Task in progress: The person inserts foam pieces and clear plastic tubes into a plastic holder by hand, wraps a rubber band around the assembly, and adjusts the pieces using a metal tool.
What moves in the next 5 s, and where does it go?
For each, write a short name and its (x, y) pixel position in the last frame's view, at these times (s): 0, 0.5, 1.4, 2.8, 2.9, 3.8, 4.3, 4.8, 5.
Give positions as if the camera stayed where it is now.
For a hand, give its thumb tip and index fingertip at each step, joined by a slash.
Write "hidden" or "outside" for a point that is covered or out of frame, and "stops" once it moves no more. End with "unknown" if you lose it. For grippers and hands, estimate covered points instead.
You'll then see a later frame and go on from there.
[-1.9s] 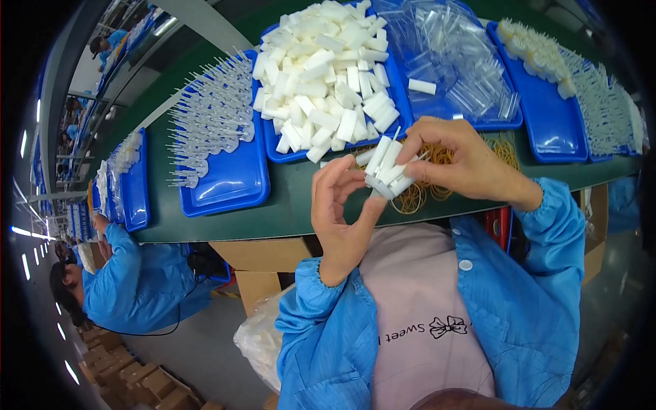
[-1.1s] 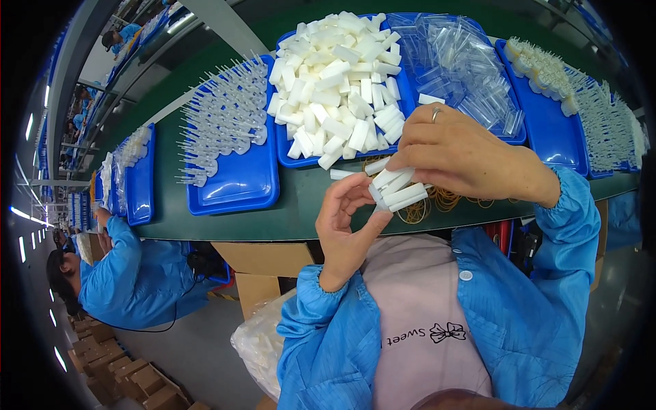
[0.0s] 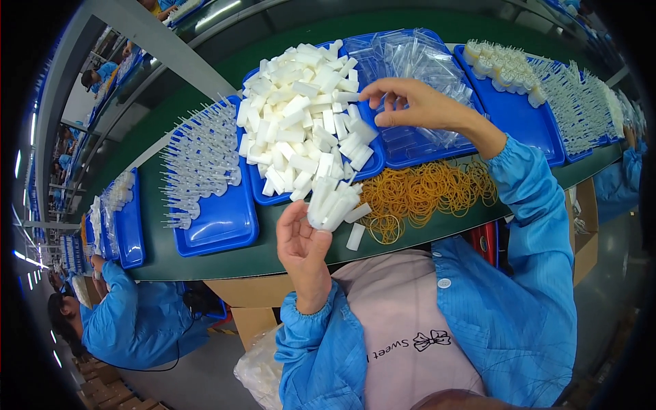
white pronged plastic holder with foam pieces: (332, 203) (315, 202) (353, 208) (358, 213) (355, 217) (346, 206) (354, 202) (358, 197) (360, 201)
clear plastic tube: hidden hidden (393, 181) (389, 180) (387, 182) (387, 179) (392, 182) (395, 165) (395, 177)
left hand: (328, 231)/(298, 200) (308, 230)/(283, 201) (325, 226)/(326, 192) (337, 237)/(339, 209) (358, 239)/(344, 211) (357, 229)/(313, 198) (345, 223)/(321, 193) (355, 224)/(328, 196) (354, 226)/(328, 199)
right hand: (382, 120)/(375, 110) (389, 134)/(382, 123) (404, 183)/(398, 145) (397, 176)/(390, 146) (396, 180)/(389, 148) (394, 187)/(384, 165) (400, 174)/(399, 165) (405, 158)/(402, 144) (407, 166)/(404, 159)

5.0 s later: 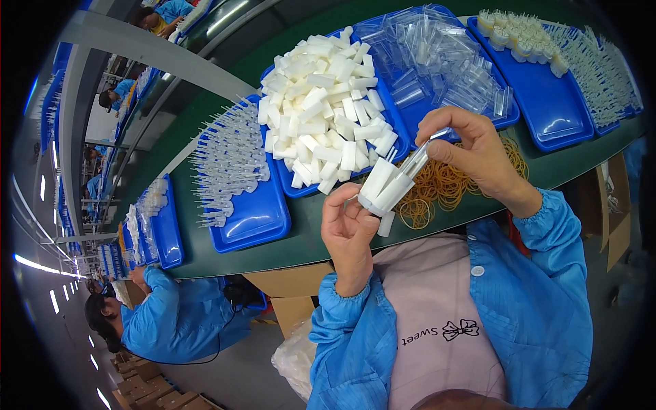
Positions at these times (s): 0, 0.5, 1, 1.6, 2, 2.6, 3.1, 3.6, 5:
clear plastic tube: (415, 161) (410, 182) (409, 184) hidden hidden hidden hidden hidden hidden
clear plastic tube: hidden hidden hidden hidden (403, 107) (406, 129) (405, 137) (408, 145) (416, 153)
left hand: (379, 213)/(352, 188) (389, 214)/(362, 194) (393, 213)/(370, 187) (386, 204)/(365, 177) (386, 206)/(355, 171) (391, 210)/(361, 180) (393, 209)/(367, 180) (398, 215)/(382, 183) (400, 210)/(368, 180)
right hand: (426, 149)/(424, 142) (420, 178)/(426, 170) (418, 176)/(421, 170) (408, 102)/(403, 95) (408, 100)/(394, 81) (421, 124)/(408, 105) (419, 139)/(410, 117) (419, 140)/(409, 122) (424, 139)/(424, 135)

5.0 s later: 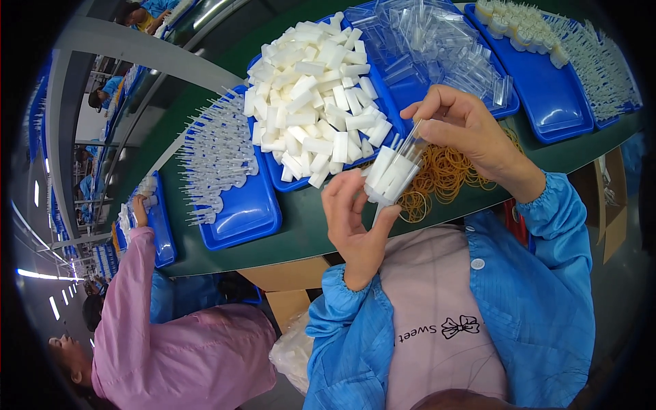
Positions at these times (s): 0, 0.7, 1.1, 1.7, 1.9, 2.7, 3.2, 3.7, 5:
white pronged plastic holder with foam pieces: (390, 175) (394, 181) (393, 179) (380, 172) (384, 174) (398, 182) (408, 179) (393, 173) (395, 173)
clear plastic tube: (413, 146) (409, 175) (407, 174) hidden hidden hidden hidden hidden hidden
clear plastic tube: hidden hidden hidden hidden hidden (426, 139) (427, 140) (414, 123) (447, 145)
left hand: (396, 205)/(361, 174) (394, 209)/(365, 188) (395, 207)/(366, 186) (375, 200)/(341, 167) (382, 203)/(345, 170) (399, 213)/(371, 183) (404, 209)/(392, 174) (396, 202)/(368, 164) (396, 207)/(386, 168)
right hand: (422, 130)/(421, 126) (419, 175)/(420, 163) (413, 171)/(412, 160) (406, 75)/(405, 70) (424, 81)/(413, 73) (434, 126)/(436, 128) (412, 112)/(413, 114) (418, 107)/(412, 115) (450, 153)/(453, 129)

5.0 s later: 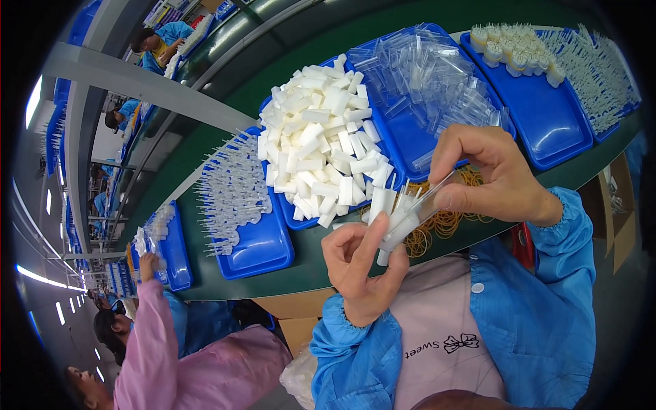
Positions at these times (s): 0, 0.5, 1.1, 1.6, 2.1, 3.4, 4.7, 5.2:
white pronged plastic holder with foam pieces: (392, 218) (398, 211) (400, 211) (400, 214) (410, 224) (374, 205) (351, 204) (357, 209)
clear plastic tube: (433, 198) (445, 196) (455, 194) (447, 187) (435, 194) (403, 181) hidden hidden
left hand: (394, 248)/(382, 216) (398, 240)/(390, 211) (398, 240)/(394, 209) (400, 243)/(396, 213) (405, 250)/(405, 223) (372, 238)/(341, 207) (346, 230)/(331, 203) (344, 234)/(328, 205)
right hand: (434, 206)/(438, 182) (447, 207)/(455, 179) (455, 206)/(463, 181) (450, 191)/(453, 169) (436, 189)/(435, 173) (411, 171)/(408, 158) (381, 150)/(371, 143) (397, 124)/(391, 117)

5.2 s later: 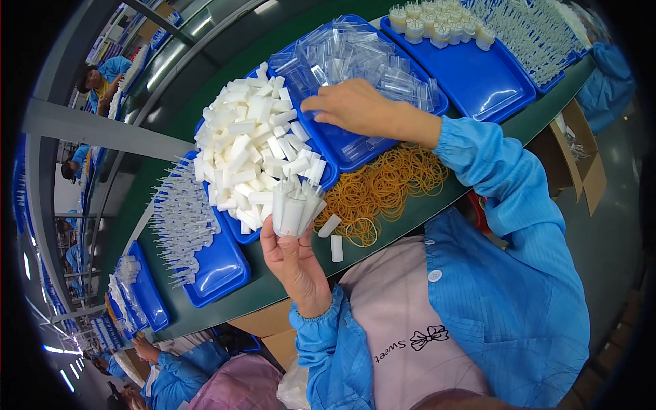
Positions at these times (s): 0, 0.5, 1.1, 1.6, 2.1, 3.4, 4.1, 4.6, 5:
white pronged plastic holder with foam pieces: (295, 208) (317, 205) (332, 205) (339, 206) (342, 201) (336, 182) (311, 193) (317, 200) (323, 200)
clear plastic tube: hidden (336, 145) (345, 145) (348, 163) (349, 162) (345, 176) hidden hidden hidden
clear plastic tube: hidden hidden hidden hidden hidden hidden hidden (328, 125) (335, 154)
left hand: (285, 235)/(268, 210) (324, 231)/(281, 206) (347, 232)/(299, 209) (354, 235)/(318, 210) (356, 229)/(325, 199) (337, 212)/(308, 187) (310, 221)/(283, 199) (330, 226)/(288, 206) (339, 226)/(301, 208)
right hand: (324, 117)/(317, 111) (340, 146)/(320, 134) (349, 147)/(337, 114) (350, 181)/(346, 144) (352, 173)/(344, 145) (355, 179)/(354, 164) (349, 118)/(342, 121) (315, 122)/(323, 117) (318, 157)/(331, 152)

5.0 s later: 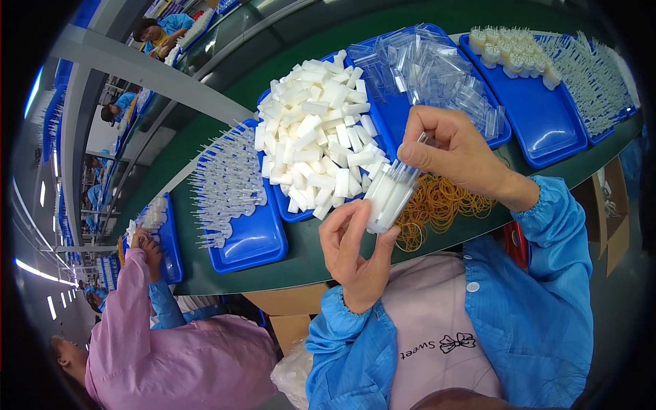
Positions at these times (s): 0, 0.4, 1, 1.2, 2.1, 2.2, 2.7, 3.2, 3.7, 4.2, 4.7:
white pronged plastic holder with foam pieces: (387, 199) (391, 198) (388, 194) (384, 189) (390, 198) (390, 203) (377, 218) (371, 228) (312, 225) (392, 217) (413, 213)
clear plastic tube: (413, 159) (412, 160) (401, 176) (402, 164) hidden hidden hidden hidden hidden hidden hidden
left hand: (395, 227)/(367, 202) (398, 226)/(378, 198) (399, 219)/(381, 193) (395, 216)/(374, 190) (376, 186)/(394, 166) (376, 191)/(395, 168) (357, 204)/(377, 170) (371, 206)/(373, 176) (345, 221)/(330, 200) (424, 225)/(403, 192) (432, 225)/(419, 207)
right hand: (399, 157)/(408, 156) (395, 156)/(405, 156) (397, 162)/(399, 162) (409, 141)/(400, 148) (407, 225)/(364, 163) (404, 237)/(356, 168) (387, 232)/(333, 198) (375, 236)/(325, 213) (420, 218)/(421, 210) (407, 194)/(415, 187) (399, 178)/(399, 179)

